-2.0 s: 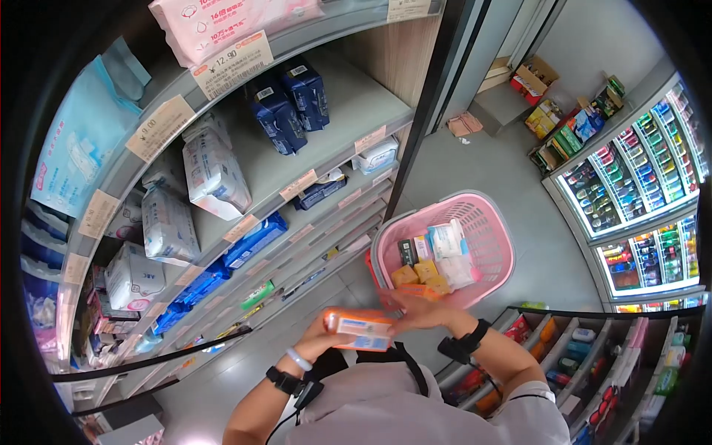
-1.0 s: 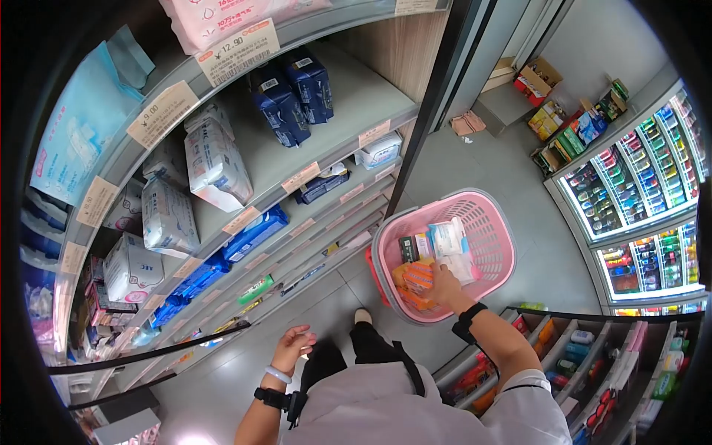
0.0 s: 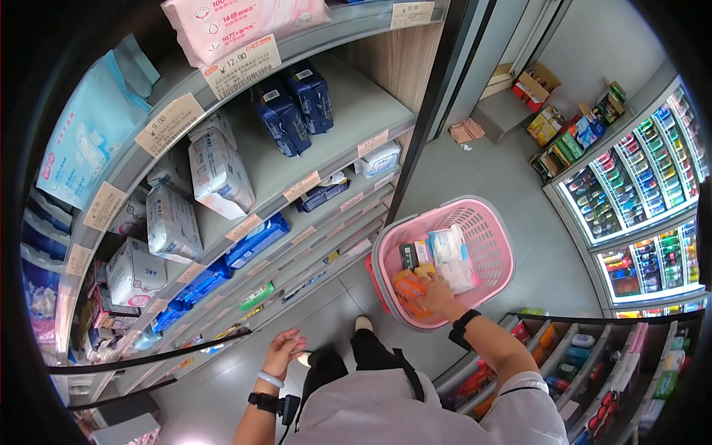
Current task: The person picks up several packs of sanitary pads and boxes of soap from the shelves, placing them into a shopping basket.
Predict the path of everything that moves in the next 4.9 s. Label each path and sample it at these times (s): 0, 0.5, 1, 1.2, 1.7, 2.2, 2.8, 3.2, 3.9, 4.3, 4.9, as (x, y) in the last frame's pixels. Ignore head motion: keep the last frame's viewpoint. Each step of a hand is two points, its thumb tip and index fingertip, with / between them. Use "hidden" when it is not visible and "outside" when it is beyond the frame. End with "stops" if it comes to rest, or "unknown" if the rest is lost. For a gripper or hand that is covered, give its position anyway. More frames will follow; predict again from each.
orange soap pack: (409, 285) (408, 287) (423, 289) (429, 290) stops
light blue sanitary pad pack: (146, 339) (146, 339) (146, 339) (146, 339) (146, 339) (146, 339) (146, 339) (148, 344) (143, 354) (222, 391) (229, 378)
left hand: (295, 338)/(298, 332) (288, 338)/(290, 332) (278, 345)/(281, 338) (265, 357)/(268, 349) (217, 393)/(221, 385) (188, 414)/(192, 409) (134, 355)/(136, 347) (133, 348)/(135, 341) (131, 365)/(134, 358) (161, 382)/(166, 379) (186, 388)/(191, 385)
right hand: (413, 300)/(421, 276) (405, 300)/(408, 278) (394, 294)/(395, 281) (370, 298)/(368, 285) (284, 341)/(284, 329) (221, 394)/(219, 383) (145, 353)/(144, 331) (145, 349)/(153, 338) (147, 366)/(154, 358) (226, 402)/(239, 398) (234, 388)/(246, 383)

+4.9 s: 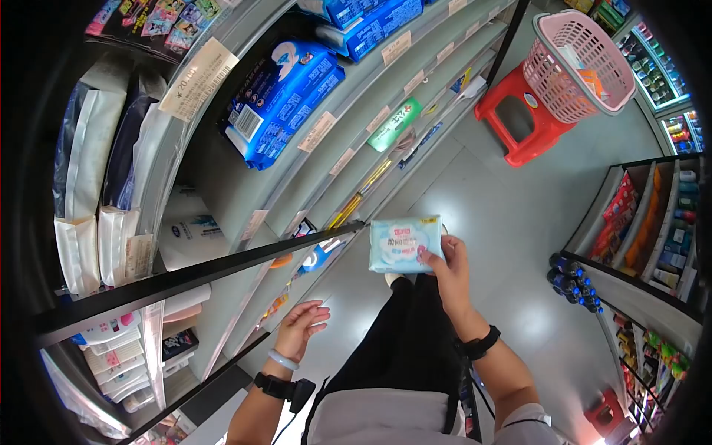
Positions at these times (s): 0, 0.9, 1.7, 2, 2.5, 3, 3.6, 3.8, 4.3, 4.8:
light blue sanitary pad pack: (405, 245) (295, 196) (277, 221) (276, 221) (275, 222) (269, 225) hidden hidden hidden hidden
blue and black sanitary pad pack: (284, 102) (284, 102) (284, 102) (284, 102) (284, 102) (284, 102) (284, 102) (286, 102) (263, 126) (435, 206)
left hand: (311, 309)/(319, 302) (246, 259)/(251, 249) (243, 243)/(256, 232) (242, 244)/(256, 233) (243, 243)/(256, 233) (242, 249)/(253, 238) (238, 223)/(244, 208) (225, 148)/(232, 148) (210, 176)/(219, 164) (406, 242)/(396, 221)
right hand: (425, 254)/(438, 240) (289, 182)/(307, 156) (280, 194)/(290, 186) (280, 198)/(288, 190) (279, 197)/(286, 188) (284, 200)/(292, 181) (324, 67)/(341, 50) (310, 58)/(336, 49) (298, 72)/(320, 77) (480, 187)/(457, 179)

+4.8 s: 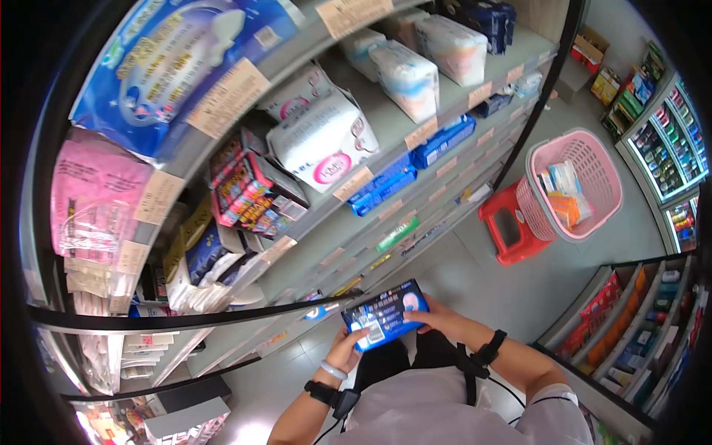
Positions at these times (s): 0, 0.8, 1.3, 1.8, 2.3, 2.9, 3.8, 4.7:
blue and black sanitary pad pack: (386, 315) (358, 246) hidden hidden hidden hidden (350, 248) (350, 248)
left hand: (365, 330)/(366, 315) (336, 324)/(341, 321) (327, 324)/(334, 322) (329, 321)/(335, 320) (329, 324)/(335, 322) (328, 325)/(335, 323) (335, 315)/(341, 310) (332, 185)/(340, 184)
right hand: (406, 314)/(408, 299) (362, 237)/(368, 224) (352, 235)/(353, 231) (354, 234)/(354, 232) (355, 229)/(353, 226) (355, 233)/(353, 226) (388, 246)/(398, 230) (482, 284)/(489, 275)

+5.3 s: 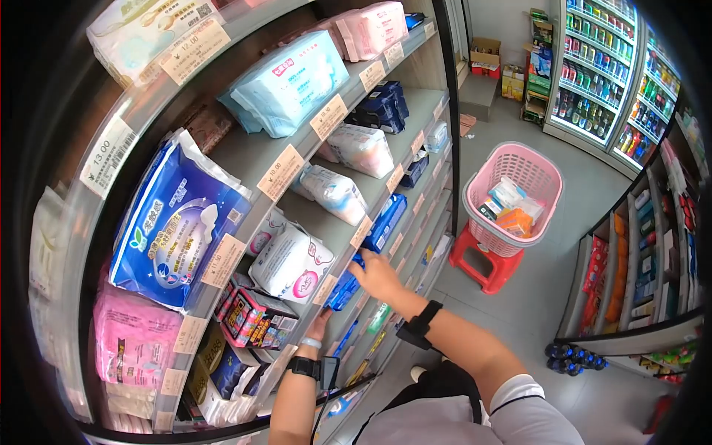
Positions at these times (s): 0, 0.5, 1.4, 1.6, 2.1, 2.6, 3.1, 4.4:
blue and black sanitary pad pack: (344, 283) (339, 300) (404, 288) (387, 279) hidden hidden hidden (369, 296)
blue and black sanitary pad pack: (350, 289) (346, 318) (412, 353) (412, 369) (409, 377) (403, 310) (400, 259) hidden
left hand: (309, 300)/(316, 293) (315, 319)/(322, 310) (400, 357)/(391, 356) (399, 374)/(393, 374) (395, 384)/(393, 382) (390, 316)/(387, 313) (372, 304)/(366, 299) (363, 307)/(367, 308)
right hand: (349, 263)/(360, 254) (350, 288)/(360, 278) (416, 281)/(419, 289) (392, 269)/(396, 271) (373, 274)/(376, 278) (416, 286)/(416, 292) (411, 241)/(408, 244) (376, 274)/(365, 267)

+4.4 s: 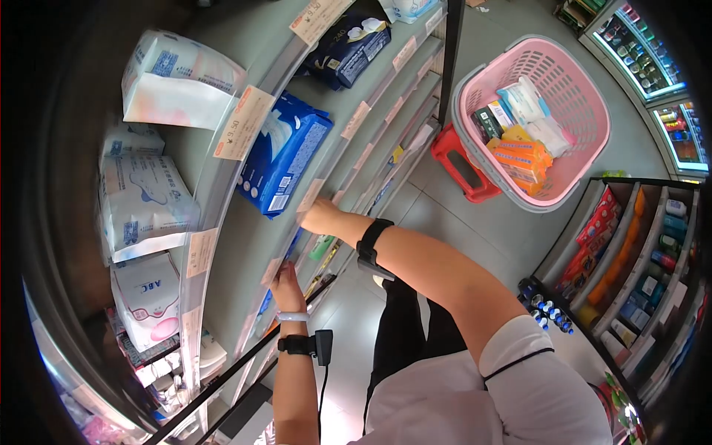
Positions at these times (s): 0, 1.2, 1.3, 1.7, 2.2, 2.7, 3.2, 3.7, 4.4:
blue sanitary pad pack with pink logo: (283, 154) (283, 154) (283, 154) (283, 174) (317, 238) (300, 299) (289, 314) (282, 295) (297, 346)
blue sanitary pad pack with pink logo: hidden hidden hidden hidden (280, 117) (260, 146) (271, 190) (289, 246) (295, 311)
left hand: (284, 263)/(290, 261) (307, 322)/(310, 311) (290, 308)/(295, 295) (254, 223)/(253, 209) (281, 282)/(290, 264) (280, 337)/(284, 311) (269, 349)/(276, 325) (242, 339)/(265, 287) (274, 376)/(283, 349)
right hand: (299, 217)/(288, 201) (347, 214)/(350, 202) (336, 184)/(340, 171) (280, 140)/(313, 122) (347, 235)/(364, 192) (268, 109)/(289, 92) (271, 110)/(277, 89) (342, 208)/(359, 198) (200, 150)/(192, 124)

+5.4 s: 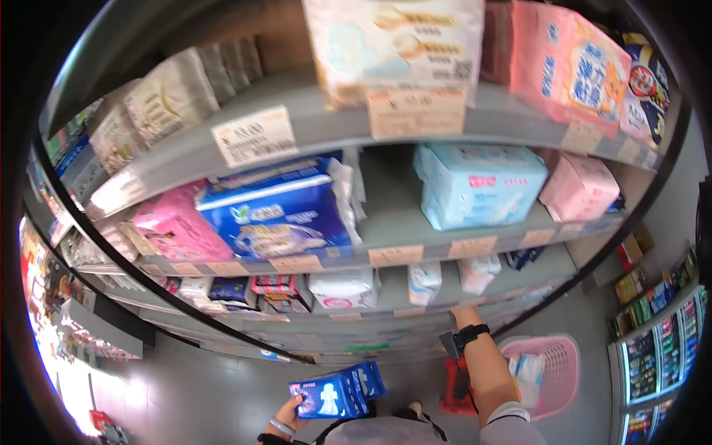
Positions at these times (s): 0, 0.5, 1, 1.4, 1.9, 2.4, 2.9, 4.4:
blue sanitary pad pack with pink logo: (325, 398) (384, 411) (362, 439) outside (387, 442) (386, 437) (409, 409) (399, 421)
blue sanitary pad pack with pink logo: (363, 380) (416, 400) (380, 421) (370, 432) (384, 422) (383, 416) (416, 390) hidden
blue sanitary pad pack with pink logo: hidden (459, 331) (436, 347) (421, 336) (403, 332) (397, 335) (392, 338) hidden
left hand: (300, 396)/(313, 389) (360, 408)/(372, 405) (340, 439)/(351, 433) outside outside/(379, 440) (367, 441)/(376, 434) (398, 418)/(404, 403) (383, 425)/(390, 420)
right hand: (441, 290)/(442, 288) (481, 340)/(480, 336) (466, 349)/(465, 350) (459, 323)/(455, 326) (440, 320)/(448, 308) (444, 309)/(445, 296) (444, 384)/(442, 382) (448, 312)/(451, 299)

